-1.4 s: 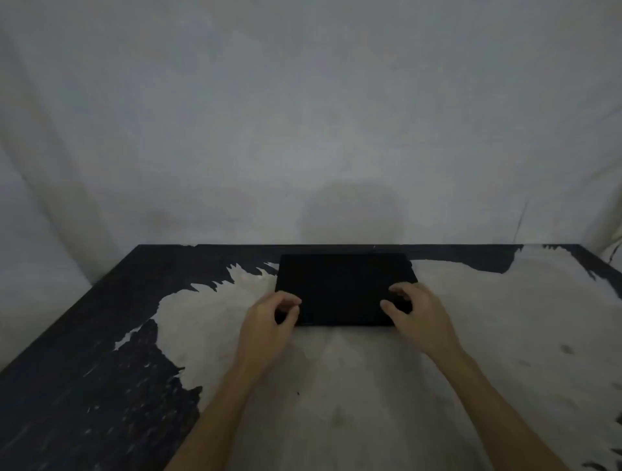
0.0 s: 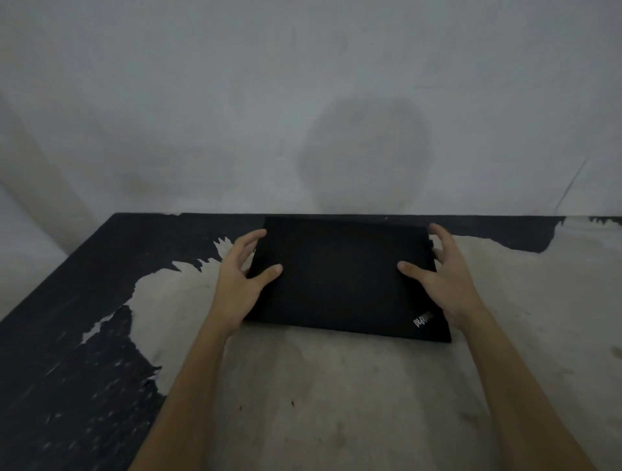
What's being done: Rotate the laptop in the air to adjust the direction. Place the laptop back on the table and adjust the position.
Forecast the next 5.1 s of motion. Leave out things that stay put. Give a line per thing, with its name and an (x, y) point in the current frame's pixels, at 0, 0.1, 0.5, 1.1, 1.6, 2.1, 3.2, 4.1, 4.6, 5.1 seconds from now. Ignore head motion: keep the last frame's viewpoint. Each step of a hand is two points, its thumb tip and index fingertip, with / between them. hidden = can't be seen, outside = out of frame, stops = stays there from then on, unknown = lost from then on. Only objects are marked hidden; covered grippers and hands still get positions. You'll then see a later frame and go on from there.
black ThinkPad laptop: (345, 277) (349, 280) (341, 268) (311, 274) (340, 328) (361, 272) (336, 279) (349, 276) stops
left hand: (280, 266)/(269, 233) (277, 264)/(266, 231) (257, 246)/(252, 244) (256, 232)/(262, 240) (310, 253)/(311, 263) (278, 251)/(288, 255) (271, 255)/(278, 265) (287, 255)/(277, 263) (285, 257)/(276, 277) (285, 259)/(270, 248)
right hand: (399, 261)/(428, 224) (403, 253)/(434, 223) (419, 245)/(435, 231) (373, 252)/(378, 248) (389, 242)/(385, 240) (440, 242)/(443, 243) (396, 256)/(397, 267) (412, 250)/(424, 258) (410, 255)/(424, 268) (412, 257)/(425, 268)

